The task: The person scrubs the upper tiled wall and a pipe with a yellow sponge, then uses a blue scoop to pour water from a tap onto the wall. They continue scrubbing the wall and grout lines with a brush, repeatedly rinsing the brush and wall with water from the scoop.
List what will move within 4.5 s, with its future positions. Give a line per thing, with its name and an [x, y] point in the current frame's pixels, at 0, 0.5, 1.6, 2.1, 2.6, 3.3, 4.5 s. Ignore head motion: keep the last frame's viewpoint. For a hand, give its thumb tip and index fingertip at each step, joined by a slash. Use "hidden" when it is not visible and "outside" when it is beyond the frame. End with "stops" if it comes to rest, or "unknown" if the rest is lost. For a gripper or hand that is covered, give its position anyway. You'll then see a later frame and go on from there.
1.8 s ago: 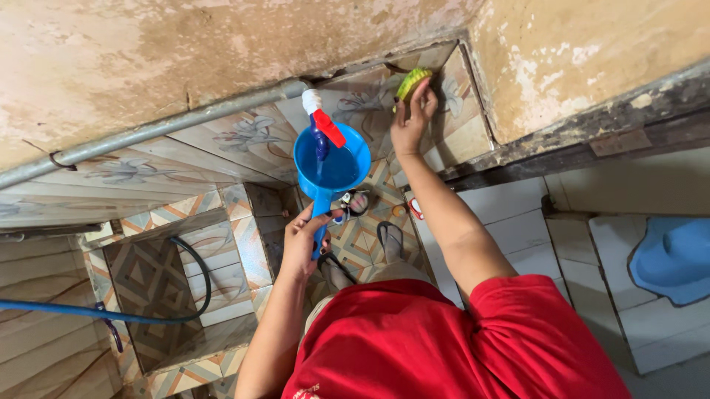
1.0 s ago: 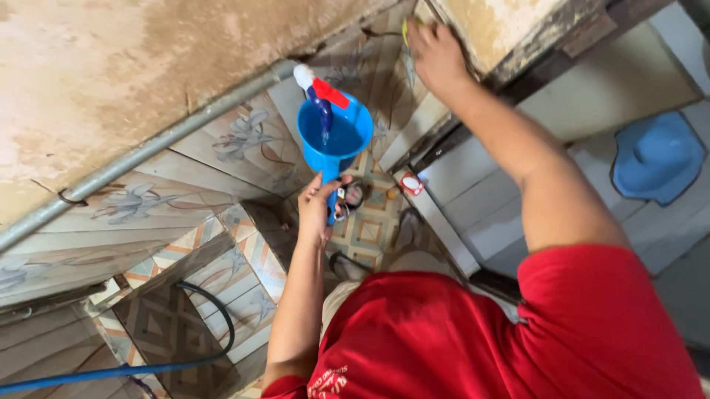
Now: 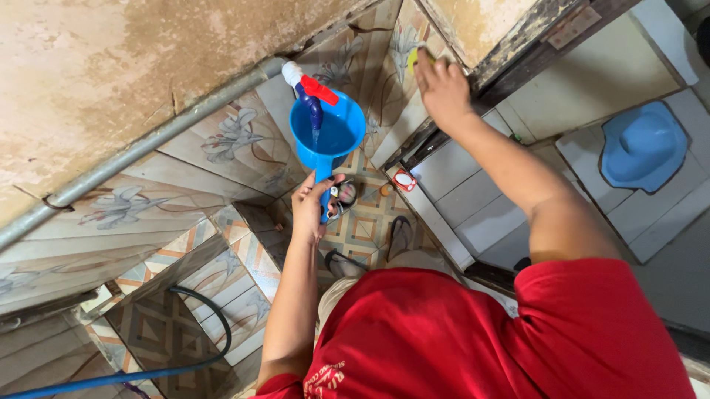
blue plastic water scoop: [327, 132] [328, 125] [330, 125] [352, 137] [385, 77] [383, 80] [340, 147]
yellow-green scrub brush: [417, 59] [346, 59] [334, 28] [390, 127] [394, 126] [399, 51] [409, 51]
red tap handle: [318, 90] [319, 82] [327, 68] [313, 60] stops
left hand: [328, 183]/[332, 168] [328, 173]/[332, 159] [329, 172]/[334, 162] [356, 179]/[358, 167] [403, 120]/[401, 123] [393, 125]/[394, 117] [346, 193]/[350, 181]
right hand: [431, 90]/[417, 63] [340, 98]/[333, 77] [340, 65]/[332, 52] [392, 114]/[381, 114] [393, 115]/[384, 115] [404, 68]/[402, 60] [428, 81]/[418, 58]

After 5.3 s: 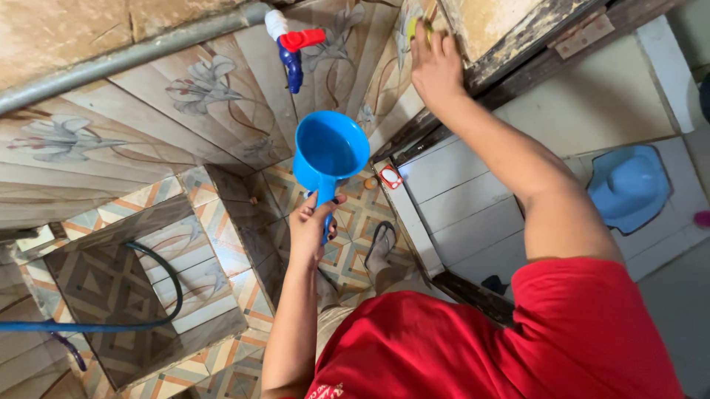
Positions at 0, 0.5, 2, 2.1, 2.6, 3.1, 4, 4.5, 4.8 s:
blue plastic water scoop: [330, 153] [335, 151] [382, 70] [378, 73] [399, 60] [362, 92] [327, 142] [317, 145] [315, 142]
yellow-green scrub brush: [417, 31] [409, 81] [394, 135] [394, 139] [404, 109] [416, 78] [405, 86] [417, 67] outside
left hand: [331, 204]/[336, 189] [338, 202]/[343, 189] [389, 116]/[389, 123] [386, 118]/[388, 122] [408, 110]/[407, 117] [364, 146]/[368, 139] [326, 194]/[331, 181] [316, 197]/[324, 187] [313, 196]/[320, 183]
right hand: [423, 67]/[420, 40] [417, 103]/[414, 83] [402, 147]/[394, 138] [402, 151]/[393, 143] [401, 126]/[401, 116] [421, 110]/[423, 95] [410, 116]/[410, 103] [420, 94]/[417, 73] [406, 33]/[408, 5]

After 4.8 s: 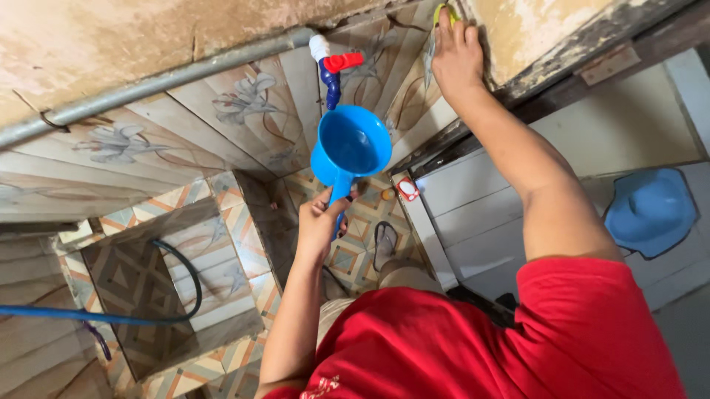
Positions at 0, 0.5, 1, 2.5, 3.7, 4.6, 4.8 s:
blue plastic water scoop: [351, 150] [353, 151] [348, 157] [341, 156] [339, 151] [326, 151] [325, 149]
yellow-green scrub brush: [445, 16] [435, 38] [413, 101] [436, 55] [404, 98] [391, 81] [404, 53]
left hand: [345, 201]/[352, 190] [351, 199]/[356, 191] [349, 203]/[353, 192] [338, 201]/[343, 192] [337, 196]/[342, 189] [325, 194]/[331, 189] [325, 192]/[330, 187]
right hand: [441, 48]/[444, 22] [439, 76]/[437, 54] [419, 127]/[421, 121] [449, 96]/[437, 65] [405, 124]/[404, 115] [393, 96]/[393, 79] [406, 83]/[407, 69]

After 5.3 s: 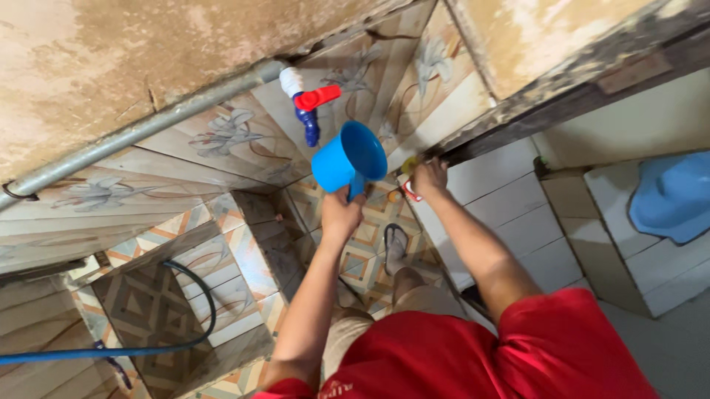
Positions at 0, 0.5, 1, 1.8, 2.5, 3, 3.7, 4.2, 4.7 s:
blue plastic water scoop: [349, 160] [398, 85] [361, 130] [352, 183] [337, 197] [340, 189] [341, 188] [339, 179] [333, 173]
yellow-green scrub brush: [412, 165] [410, 121] [419, 56] [441, 120] [428, 127] [457, 106] [442, 100] [427, 63] [413, 27]
left hand: [362, 195]/[361, 193] [409, 144]/[408, 146] [365, 186]/[371, 175] [353, 231]/[358, 223] [333, 252]/[340, 240] [333, 246]/[340, 235] [333, 241]/[342, 231] [336, 234]/[343, 224] [334, 229]/[340, 218]
right hand: [415, 177]/[415, 172] [399, 146]/[400, 138] [418, 85]/[416, 61] [446, 145]/[439, 124] [433, 148]/[423, 129] [453, 132]/[448, 110] [444, 129]/[438, 106] [429, 95]/[423, 68] [398, 61]/[414, 34]

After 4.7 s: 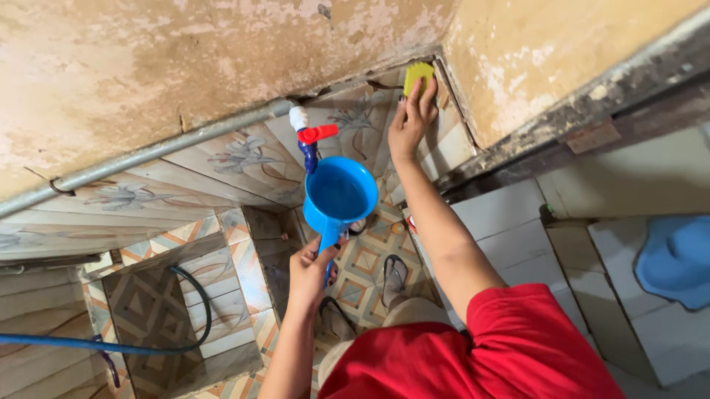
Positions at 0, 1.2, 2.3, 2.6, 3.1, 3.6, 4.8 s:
blue plastic water scoop: [338, 197] [305, 211] [285, 267] [248, 317] [215, 373] outside outside
yellow-green scrub brush: [417, 79] [398, 122] [330, 199] [281, 246] [263, 282] [231, 316] [231, 316]
purple toothbrush: [109, 361] [109, 361] [109, 361] [109, 361] [109, 361] [109, 361] [123, 382]
left hand: [336, 248]/[342, 239] [305, 264]/[306, 252] [304, 311]/[304, 300] [275, 353]/[275, 342] outside/[242, 394] outside outside
right hand: [404, 105]/[418, 84] [398, 129]/[410, 120] [336, 188]/[331, 195] [286, 241]/[293, 224] [267, 283]/[268, 253] [210, 312]/[207, 313] [155, 375]/[149, 364]

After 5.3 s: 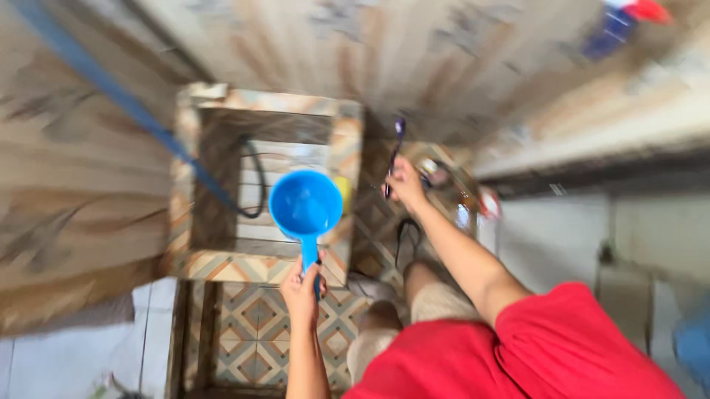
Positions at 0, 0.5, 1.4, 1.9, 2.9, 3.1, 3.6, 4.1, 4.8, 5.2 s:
blue plastic water scoop: [306, 208] [503, 200] [582, 172] [572, 169] [520, 194] stops
purple toothbrush: [394, 156] [594, 157] [670, 147] [616, 146] [643, 135] [649, 133] [624, 148] [628, 145] [567, 160] [582, 154]
left hand: [316, 264]/[319, 252] [485, 257]/[488, 245] [546, 211]/[550, 207] [534, 199]/[540, 197] [492, 214]/[498, 207] stops
right hand: [387, 179]/[391, 165] [590, 186]/[616, 170] [652, 165]/[695, 157] [605, 159]/[640, 151] [640, 147]/[666, 139] [609, 167]/[638, 162] [578, 179]/[607, 175] [587, 170]/[618, 167] [545, 185]/[573, 180] [554, 182]/[581, 177]

